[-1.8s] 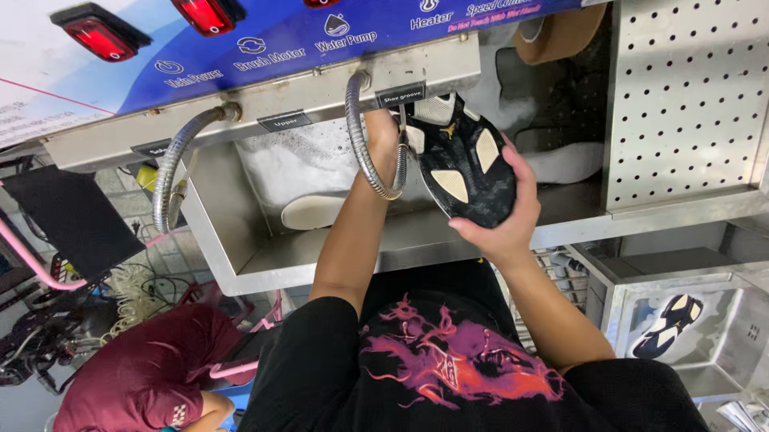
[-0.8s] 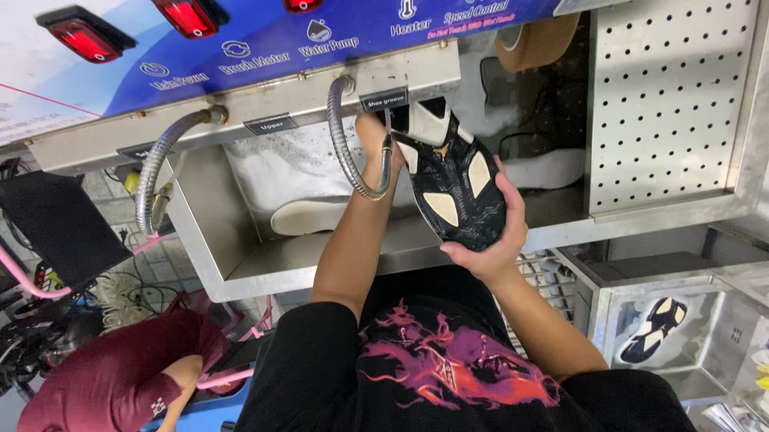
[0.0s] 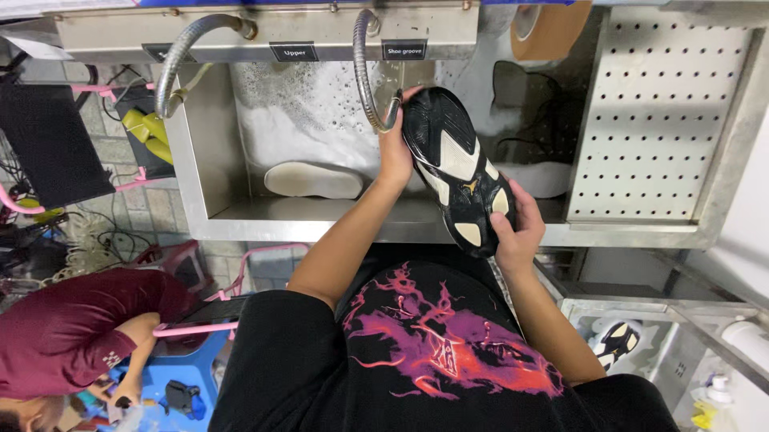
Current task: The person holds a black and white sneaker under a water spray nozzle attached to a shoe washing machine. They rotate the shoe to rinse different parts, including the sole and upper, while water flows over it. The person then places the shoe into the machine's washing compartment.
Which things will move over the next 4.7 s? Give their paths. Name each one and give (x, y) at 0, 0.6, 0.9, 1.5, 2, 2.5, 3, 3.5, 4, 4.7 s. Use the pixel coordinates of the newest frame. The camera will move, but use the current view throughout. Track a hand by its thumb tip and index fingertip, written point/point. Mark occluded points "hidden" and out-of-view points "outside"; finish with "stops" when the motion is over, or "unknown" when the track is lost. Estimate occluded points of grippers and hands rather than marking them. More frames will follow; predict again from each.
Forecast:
black and white sneaker: (459, 172) (445, 107) (441, 111) (431, 123) (425, 140) (446, 106) (455, 94) (441, 95) (446, 99) (453, 105)
left hand: (398, 107)/(419, 91) (394, 26)/(417, 18) (405, 32)/(422, 29) (382, 36)/(405, 33) (353, 98)/(369, 66) (407, 124)/(379, 62) (417, 104)/(388, 53) (408, 100)/(386, 57) (404, 98)/(377, 52) (411, 112)/(392, 64)
right hand: (492, 214)/(510, 181) (424, 176)/(471, 112) (417, 179)/(467, 124) (417, 193)/(454, 143) (457, 204)/(479, 152) (500, 140)/(522, 83) (520, 102)/(531, 64) (511, 101)/(522, 65) (514, 102)/(524, 67) (525, 113)/(536, 83)

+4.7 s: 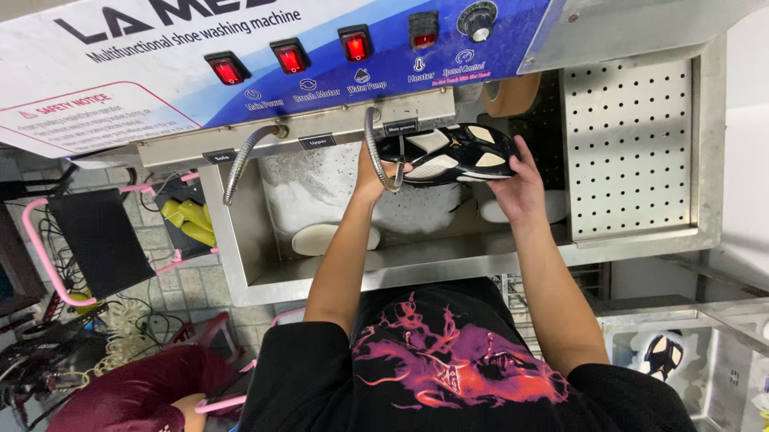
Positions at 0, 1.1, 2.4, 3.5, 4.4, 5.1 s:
black and white sneaker: (448, 155) (451, 151) (442, 152) (433, 151) (454, 159) (449, 168)
left hand: (412, 166)/(390, 129) (416, 169)/(399, 138) (406, 172)/(384, 132) (397, 156)/(371, 122) (422, 164)/(400, 134) (412, 155)/(401, 139)
right hand: (512, 153)/(517, 127) (517, 142)/(510, 120) (509, 149)/(504, 126) (496, 152)/(480, 141) (514, 171)/(502, 152) (499, 202)/(502, 181)

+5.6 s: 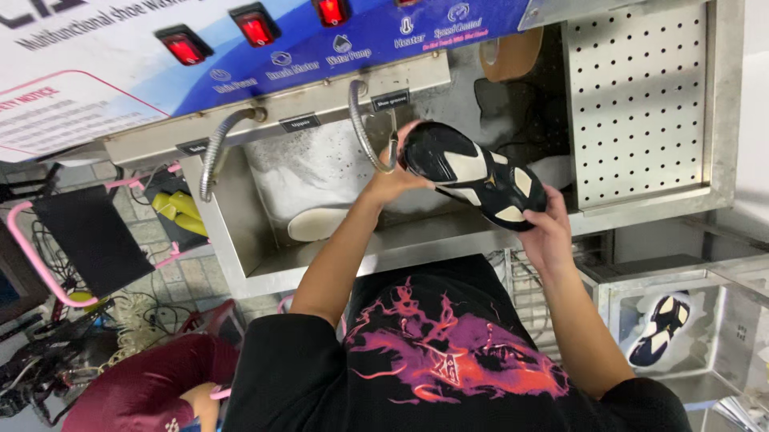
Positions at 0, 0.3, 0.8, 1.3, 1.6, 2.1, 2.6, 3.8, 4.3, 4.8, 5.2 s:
black and white sneaker: (475, 174) (467, 181) (425, 169) (418, 183) (421, 188) (449, 185) (420, 158) (416, 171) (426, 174) (455, 146) (439, 145)
left hand: (436, 184)/(421, 120) (424, 202)/(404, 132) (371, 104)/(385, 92) (360, 119)/(371, 112) (356, 142)/(373, 127) (393, 193)/(385, 157) (404, 155)/(388, 128) (400, 154)/(385, 129) (387, 146)/(381, 135) (394, 133)/(391, 126) (380, 139)/(380, 131)
right hand: (529, 213)/(540, 182) (522, 210)/(533, 185) (443, 231)/(461, 180) (442, 249)/(456, 201) (452, 248)/(462, 200) (469, 232)/(509, 161) (452, 193)/(452, 137) (454, 205)/(445, 162) (472, 187)/(460, 171) (526, 113)/(496, 123) (508, 109)/(480, 118)

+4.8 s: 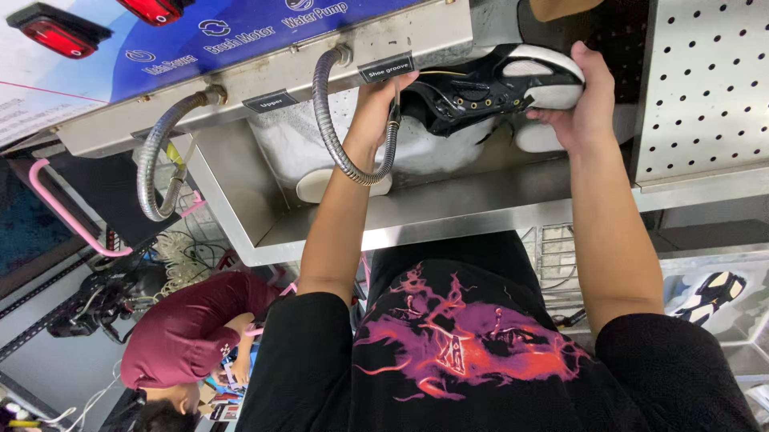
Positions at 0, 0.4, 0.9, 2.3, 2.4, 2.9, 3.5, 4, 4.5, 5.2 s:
black and white sneaker: (487, 90) (467, 88) (487, 88) (495, 95) (488, 94) (443, 97) (460, 125) (448, 117) (427, 85) (408, 107)
left hand: (412, 74)/(410, 62) (394, 82)/(396, 69) (422, 81)/(410, 56) (434, 89)/(413, 52) (429, 87)/(408, 57) (370, 91)/(351, 65) (410, 137)/(382, 103) (378, 106)/(355, 87) (334, 87)/(343, 80) (325, 111)/(310, 85)
right hand: (586, 44)/(542, 57) (560, 41)/(522, 52) (591, 42)/(549, 50) (603, 64)/(558, 64) (596, 63)/(555, 65) (542, 59)/(507, 73) (572, 79)/(528, 88) (553, 56)/(506, 66) (527, 23)/(506, 25) (497, 37)/(469, 33)

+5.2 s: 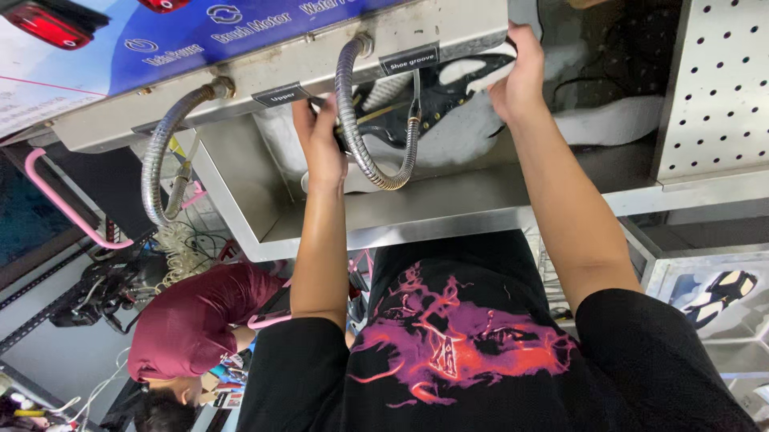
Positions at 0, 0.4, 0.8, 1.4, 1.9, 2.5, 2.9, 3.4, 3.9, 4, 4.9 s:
black and white sneaker: (418, 98) (427, 87) (423, 84) (440, 75) (407, 111) (389, 109) (395, 109) (367, 125) (367, 145) (381, 143) (389, 147)
left hand: (331, 102)/(316, 74) (339, 97)/(335, 91) (331, 90)/(326, 88) (347, 74)/(341, 56) (346, 118)/(333, 97) (304, 109)/(306, 100) (317, 104)/(319, 94) (282, 129)/(289, 120) (294, 163)/(300, 144) (310, 168)/(313, 147) (317, 169)/(317, 146)
right hand: (514, 25)/(484, 21) (533, 12)/(510, 19) (535, 6)/(504, 11) (555, 5)/(517, 16) (520, 8)/(493, 3) (479, 7)/outside outside (449, 15)/(445, 3) (458, 59)/(435, 65) (472, 63)/(455, 76) (479, 88)/(463, 83)

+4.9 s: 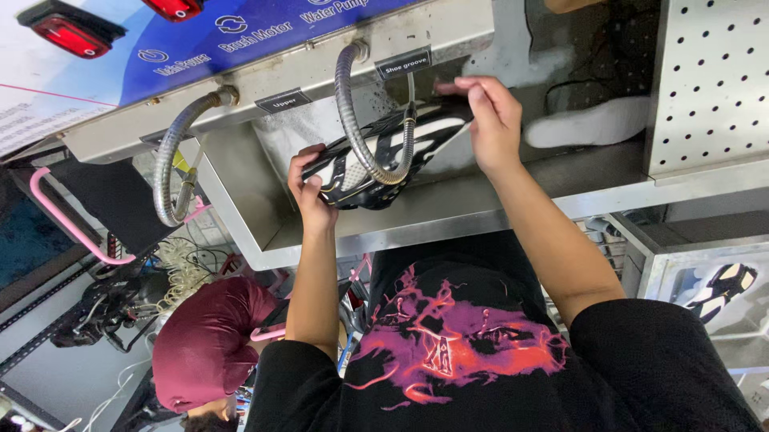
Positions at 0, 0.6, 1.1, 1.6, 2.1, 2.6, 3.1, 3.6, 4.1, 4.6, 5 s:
black and white sneaker: (387, 154) (422, 179) (447, 186) (455, 187) (440, 181) (448, 184) (467, 192) (469, 155) (477, 133) (494, 76) (496, 52)
left hand: (317, 177)/(317, 155) (330, 193)/(333, 159) (390, 257)/(302, 172) (415, 257)/(335, 243) (403, 249)/(320, 243) (400, 240)/(338, 237) (411, 251)/(356, 257) (442, 246)/(337, 250) (462, 219)/(366, 163) (442, 75)/(412, 37) (442, 27)/(431, 13)
right hand: (472, 93)/(456, 89) (553, 166)/(530, 148) (621, 140)/(585, 88) (613, 116)/(585, 53) (584, 107)/(563, 60) (575, 114)/(565, 83) (626, 119)/(618, 93) (608, 26)/(589, 18) (585, 29)/(556, 25) (579, 66)/(564, 41) (587, 41)/(583, 8)

